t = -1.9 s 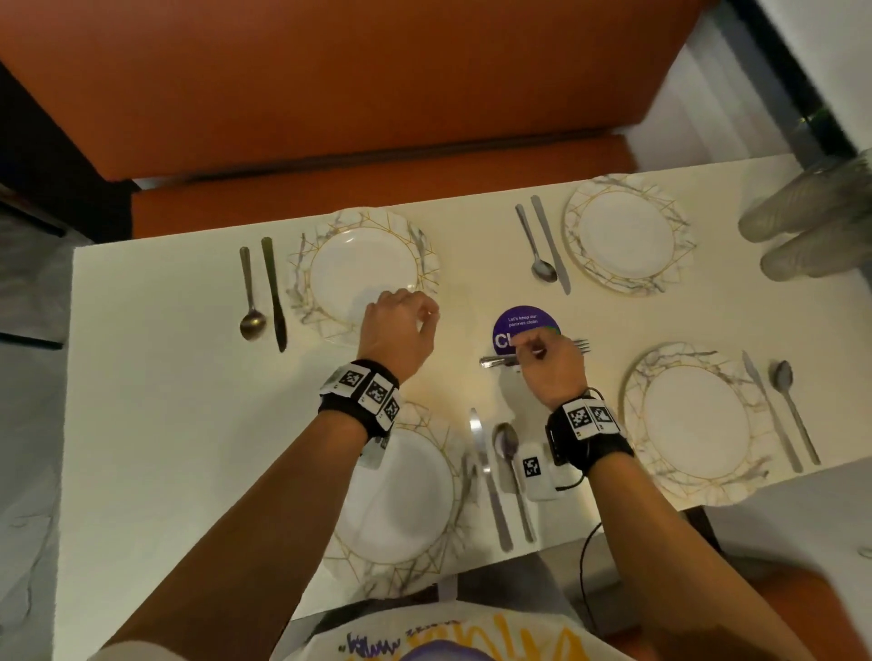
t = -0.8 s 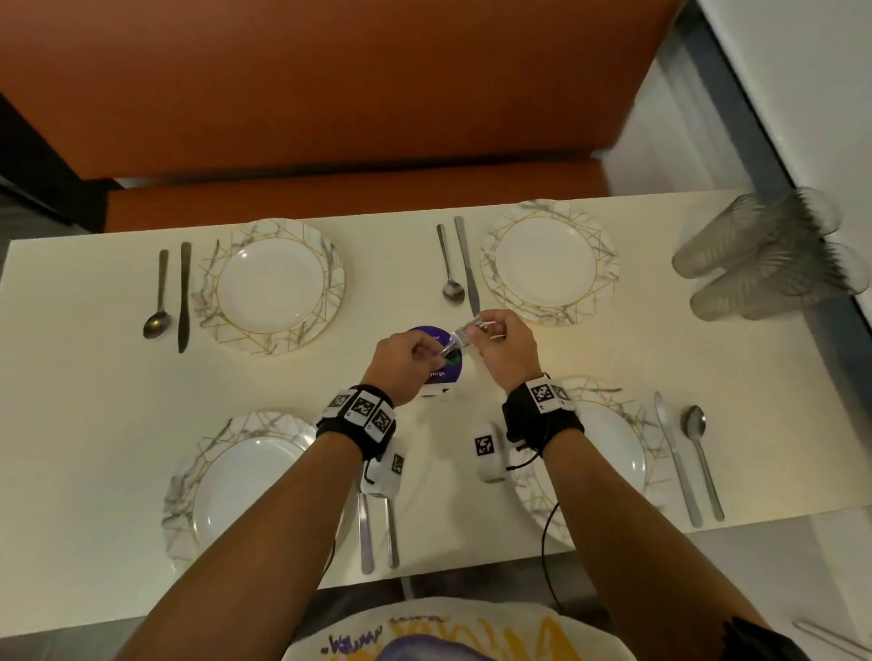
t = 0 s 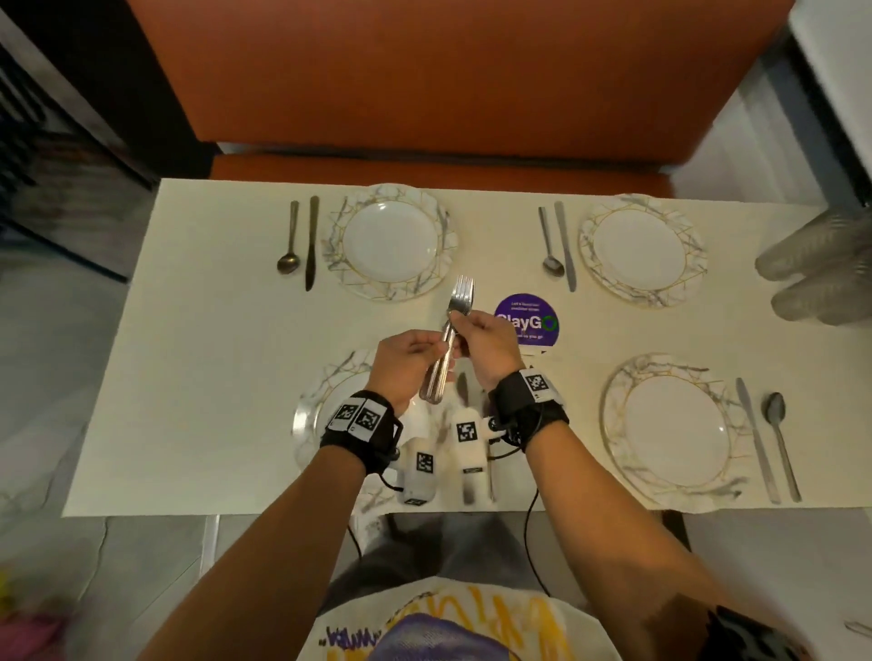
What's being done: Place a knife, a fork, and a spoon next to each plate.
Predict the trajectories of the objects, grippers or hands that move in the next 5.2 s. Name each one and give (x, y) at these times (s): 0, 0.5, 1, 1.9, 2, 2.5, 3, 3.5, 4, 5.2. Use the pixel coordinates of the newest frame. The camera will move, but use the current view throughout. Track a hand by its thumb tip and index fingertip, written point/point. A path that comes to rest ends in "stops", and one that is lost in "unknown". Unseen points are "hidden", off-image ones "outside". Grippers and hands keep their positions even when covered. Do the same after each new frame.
silver fork: hidden (284, 370) (275, 416) (275, 430) stops
silver fork: hidden hidden hidden hidden hidden hidden hidden (595, 370) (599, 420) (618, 454)
silver fork: (448, 339) (353, 379) (364, 394) (368, 404) (368, 404) (370, 405) (456, 386) (611, 367) (660, 389) (650, 410)
left hand: (444, 348)/(445, 345) (278, 396)/(284, 389) (272, 422)/(274, 426) (276, 418)/(274, 423) (275, 418)/(272, 424) (256, 392)/(254, 397) (457, 392)/(450, 374) (582, 376)/(578, 369) (573, 419)/(584, 423) (585, 410)/(577, 435)
right hand: (452, 316)/(448, 330) (351, 356)/(346, 361) (360, 372)/(357, 381) (364, 377)/(361, 390) (364, 378)/(361, 391) (365, 378)/(364, 391) (453, 366)/(452, 371) (612, 346)/(604, 348) (658, 366)/(654, 368) (652, 386)/(642, 387)

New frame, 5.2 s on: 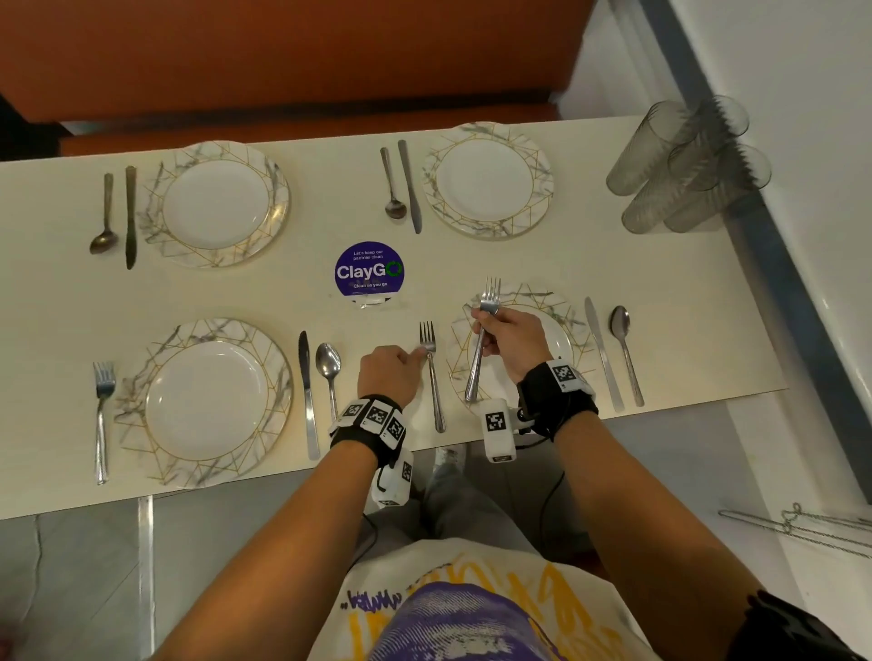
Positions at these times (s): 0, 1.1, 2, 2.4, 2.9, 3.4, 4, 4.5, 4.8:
silver fork: (481, 339) (418, 288) (550, 186) (570, 209) (568, 204) (558, 173) stops
silver fork: hidden hidden (523, 201) (507, 201) (509, 204) (496, 206) (493, 208) (464, 212) (387, 227)
left hand: (422, 349)/(417, 375) (404, 277)/(400, 278) (523, 207)/(528, 200) (508, 207)/(514, 201) (510, 208)/(514, 203) (497, 211)/(503, 204) (494, 211)/(498, 207) (463, 215)/(465, 216) (382, 233)/(387, 229)
right hand: (479, 315)/(473, 318) (461, 314)/(458, 305) (553, 203)/(554, 200) (571, 220)/(572, 226) (575, 217)/(571, 205) (564, 193)/(562, 178) (567, 186)/(564, 172) (475, 197)/(470, 197) (400, 235)/(397, 231)

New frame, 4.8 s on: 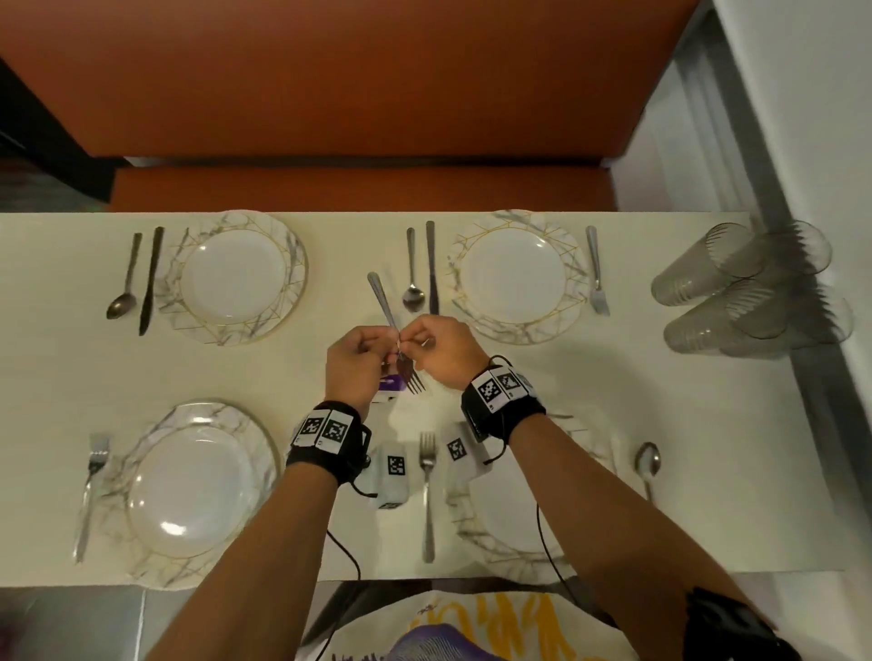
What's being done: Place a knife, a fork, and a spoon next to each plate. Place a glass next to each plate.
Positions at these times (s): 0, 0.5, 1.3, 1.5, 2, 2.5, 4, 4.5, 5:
silver fork: (395, 331) (322, 293) (321, 271) stops
ribbed clear glass: (722, 319) (722, 319) (722, 319) (722, 319) (722, 319) (722, 319) (500, 317) (180, 359) (118, 356)
ribbed clear glass: (797, 323) (797, 323) (797, 323) (797, 323) (797, 323) (797, 323) (567, 319) (275, 361) (255, 374)
left hand: (388, 341)/(394, 337) (271, 353)/(280, 350) (263, 363)/(276, 360) (263, 363)/(276, 360) (322, 341)/(333, 341) (619, 318)/(626, 318) (516, 352)/(512, 279) (192, 373)/(149, 319) (136, 372)/(91, 321)
right hand: (407, 345)/(405, 339) (323, 307)/(322, 307) (326, 278)/(330, 290) (326, 281)/(331, 289) (387, 315)/(376, 312) (686, 333)/(670, 322) (558, 333)/(599, 275) (240, 402)/(251, 331) (226, 420)/(218, 354)

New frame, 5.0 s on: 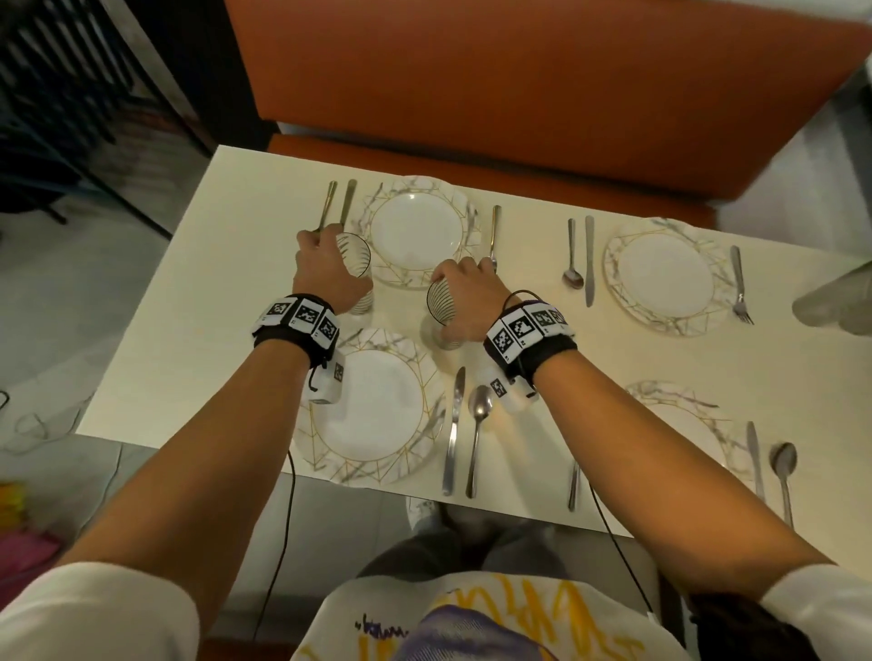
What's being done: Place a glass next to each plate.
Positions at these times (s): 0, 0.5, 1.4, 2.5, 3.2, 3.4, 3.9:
ribbed clear glass: (353, 268) (346, 265) (403, 283) stops
ribbed clear glass: (834, 298) (834, 298) (834, 298) (823, 292) (650, 309) (631, 313) (623, 312)
ribbed clear glass: (860, 311) (860, 311) (860, 311) (830, 304) (711, 345) (713, 357) (726, 368)
left hand: (367, 285)/(338, 235) (369, 283)/(323, 226) (842, 272)/(834, 241) outside (706, 333)/(683, 273) (680, 343)/(659, 280) (671, 340)/(648, 274)
right hand: (445, 338)/(441, 282) (445, 346)/(443, 283) (859, 302)/outside outside (785, 374)/(804, 318) (780, 387)/(798, 334) (792, 401)/(815, 348)

